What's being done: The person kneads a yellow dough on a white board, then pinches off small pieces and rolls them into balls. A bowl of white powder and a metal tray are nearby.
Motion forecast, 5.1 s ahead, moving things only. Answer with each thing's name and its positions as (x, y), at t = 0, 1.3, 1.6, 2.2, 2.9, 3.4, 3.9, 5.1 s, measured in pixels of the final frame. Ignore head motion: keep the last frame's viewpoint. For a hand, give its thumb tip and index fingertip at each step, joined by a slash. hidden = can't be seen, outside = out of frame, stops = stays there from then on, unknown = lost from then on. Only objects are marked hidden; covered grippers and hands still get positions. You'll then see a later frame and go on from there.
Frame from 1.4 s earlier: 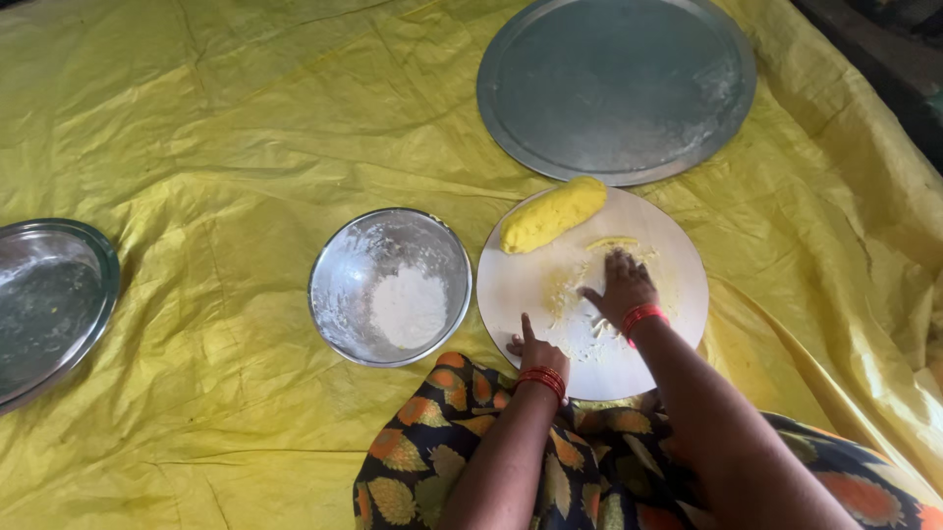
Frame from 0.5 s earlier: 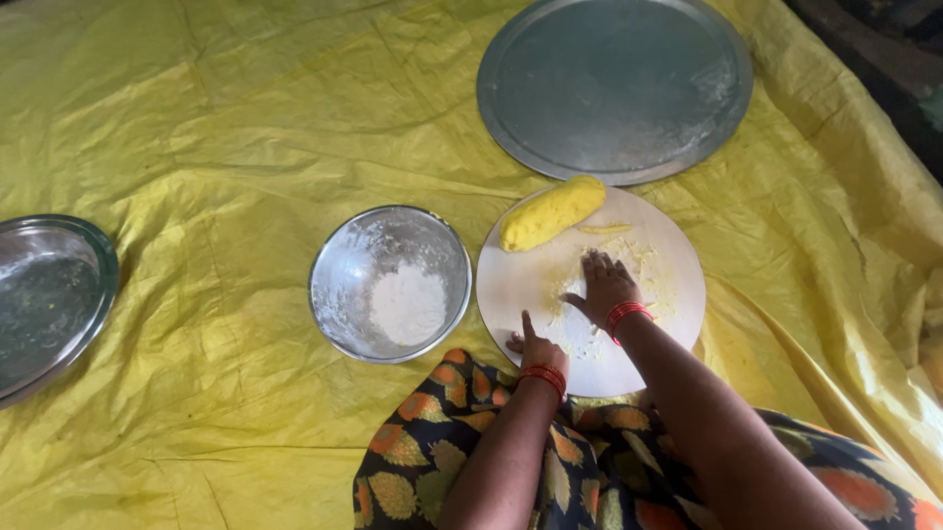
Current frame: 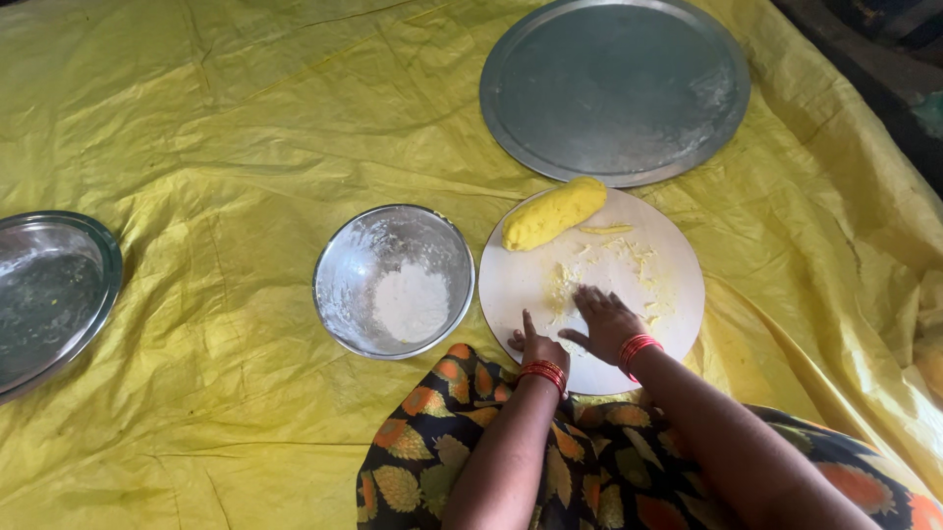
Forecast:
bunch of yellow dough scraps: (607, 275) (600, 277) (607, 284) (601, 286) (600, 281) (595, 281) (601, 284) (592, 287)
left hand: (562, 384)/(535, 354) (549, 366)/(528, 357) (552, 385)/(529, 362) (553, 365)/(528, 357) (552, 372)/(529, 361) (545, 363)/(529, 361) (551, 391)/(529, 363) (557, 326)/(546, 296)
right hand: (560, 332)/(577, 291) (567, 320)/(568, 291) (574, 302)/(566, 269) (575, 343)/(561, 314) (571, 329)/(550, 303) (562, 334)/(546, 307) (559, 316)/(542, 289) (610, 395)/(603, 332)

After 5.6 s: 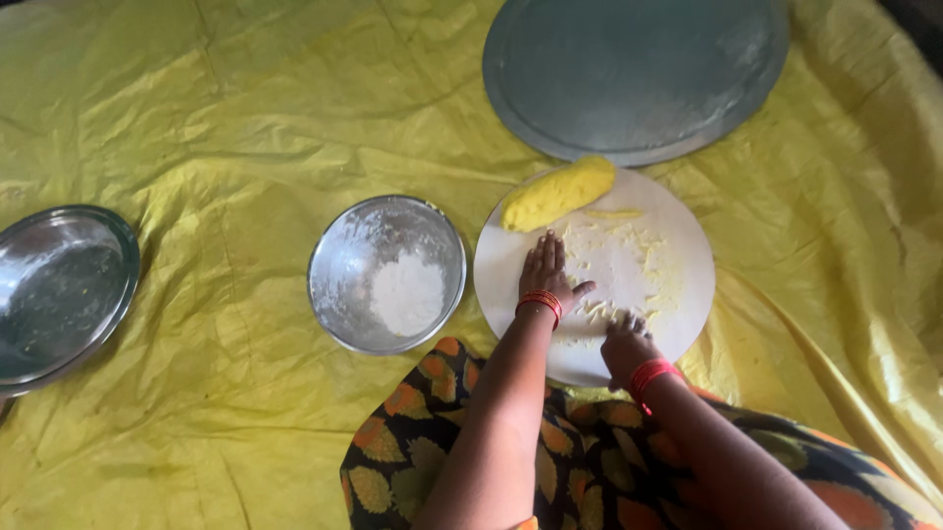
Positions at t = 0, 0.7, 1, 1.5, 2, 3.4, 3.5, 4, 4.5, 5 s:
left hand: (596, 283)/(555, 235) (596, 327)/(568, 280) (597, 285)/(571, 241) (601, 357)/(572, 303) (596, 288)/(578, 245) (575, 327)/(550, 282) (573, 335)/(546, 295) (425, 272)/(428, 274) (410, 283)/(412, 285) (534, 259)/(537, 262)

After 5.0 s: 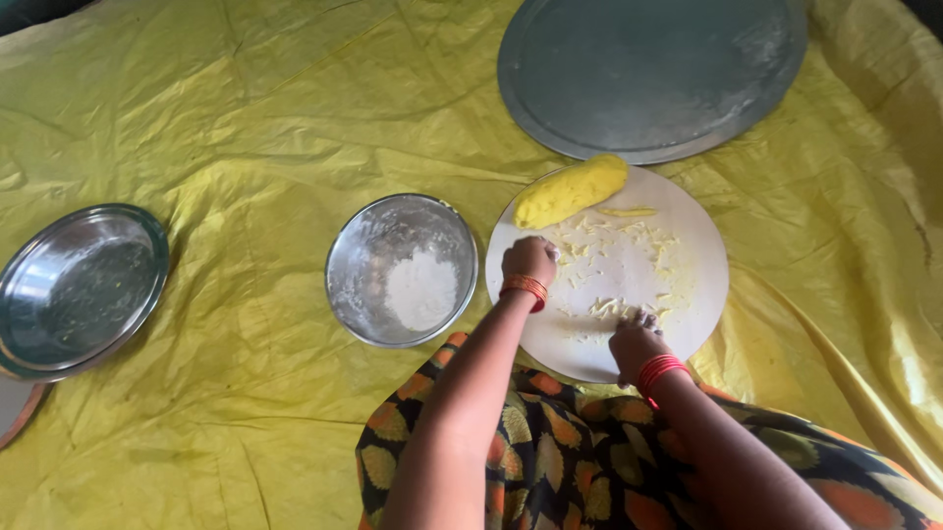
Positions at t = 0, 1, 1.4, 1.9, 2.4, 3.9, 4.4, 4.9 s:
left hand: (552, 252)/(554, 254) (573, 266)/(569, 235) (568, 303)/(560, 274) (572, 274)/(564, 242) (561, 309)/(554, 279) (578, 271)/(571, 238) (588, 307)/(578, 278) (599, 268)/(587, 236)

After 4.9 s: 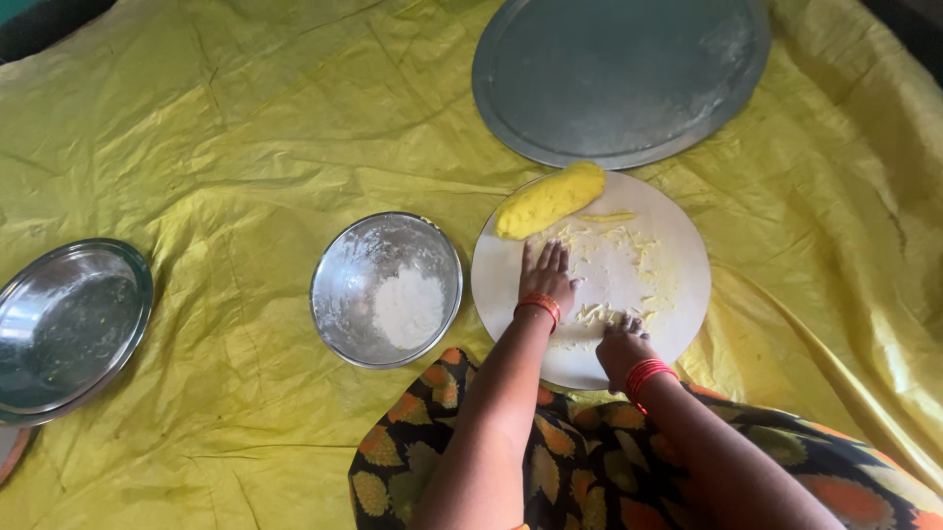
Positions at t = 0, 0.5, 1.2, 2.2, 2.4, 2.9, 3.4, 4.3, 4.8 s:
bunch of yellow dough scraps: (606, 271) (602, 269) (612, 267) (621, 266) (622, 263) (630, 271) (626, 267) (622, 270) (618, 265)
left hand: (578, 277)/(564, 245) (582, 320)/(574, 287) (604, 282)/(594, 248) (608, 297)/(585, 259) (618, 311)/(598, 266) (625, 268)/(602, 227) (628, 290)/(612, 250) (580, 295)/(579, 264) (561, 291)/(553, 275)
right hand: (614, 389)/(613, 321) (617, 386)/(611, 319) (620, 388)/(614, 321) (629, 385)/(625, 319) (627, 380)/(624, 326) (629, 386)/(626, 318) (628, 387)/(626, 323) (594, 375)/(627, 310) (584, 378)/(602, 329)

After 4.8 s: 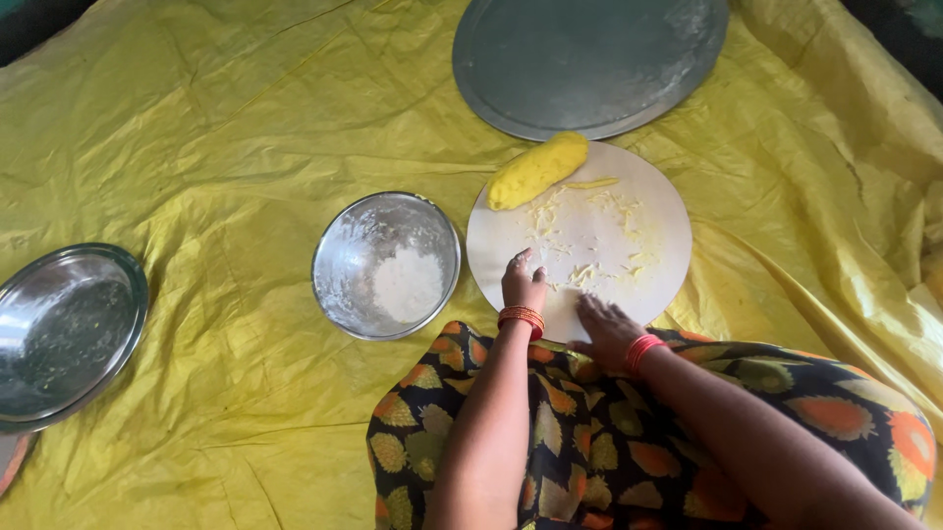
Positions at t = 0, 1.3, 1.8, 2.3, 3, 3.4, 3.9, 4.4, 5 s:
thin yellow dough strip: (592, 184) (592, 184) (592, 184) (592, 184) (592, 184) (592, 184) (592, 184) (568, 215) hidden
bunch of yellow dough scraps: (589, 238) (581, 251) (582, 251) (581, 256) (578, 249) (567, 254) (563, 263) (561, 280) (570, 290)
left hand: (540, 266)/(532, 252) (512, 321)/(475, 332) (533, 334)/(531, 347) (573, 367)/(564, 355) (562, 344)/(546, 312) (554, 349)/(543, 331) (554, 347)/(544, 336) (562, 351)/(550, 332) (567, 350)/(553, 336)
right hand: (566, 345)/(578, 301) (562, 287)/(572, 280) (582, 302)/(587, 296) (605, 299)/(659, 274) (560, 298)/(586, 259) (594, 244)/(624, 205) (577, 262)/(584, 232) (567, 227)/(572, 203) (538, 269)/(535, 257)

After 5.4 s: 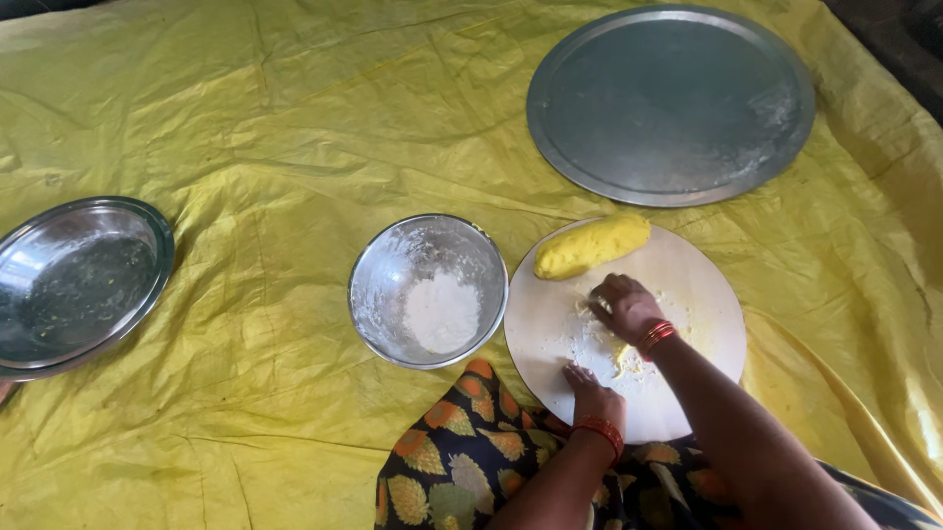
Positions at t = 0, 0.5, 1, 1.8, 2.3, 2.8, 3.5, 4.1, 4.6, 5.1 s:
bunch of yellow dough scraps: (619, 342) (625, 343) (640, 327) (631, 332) (629, 337) (639, 337) (640, 350) (625, 346) stops
left hand: (607, 407)/(595, 388) (610, 404)/(598, 387) (615, 406)/(602, 392) (612, 394)/(598, 407) (598, 414)/(568, 407) (616, 422)/(612, 400) (620, 432)/(615, 409) stops
right hand: (591, 308)/(596, 295) (590, 322)/(586, 307) (568, 336)/(559, 309) (654, 339)/(633, 324) (633, 346)/(626, 331) (645, 284)/(662, 254) (621, 333)/(627, 293) (627, 331)/(625, 311) (612, 339)/(614, 311) (606, 325)/(627, 282)

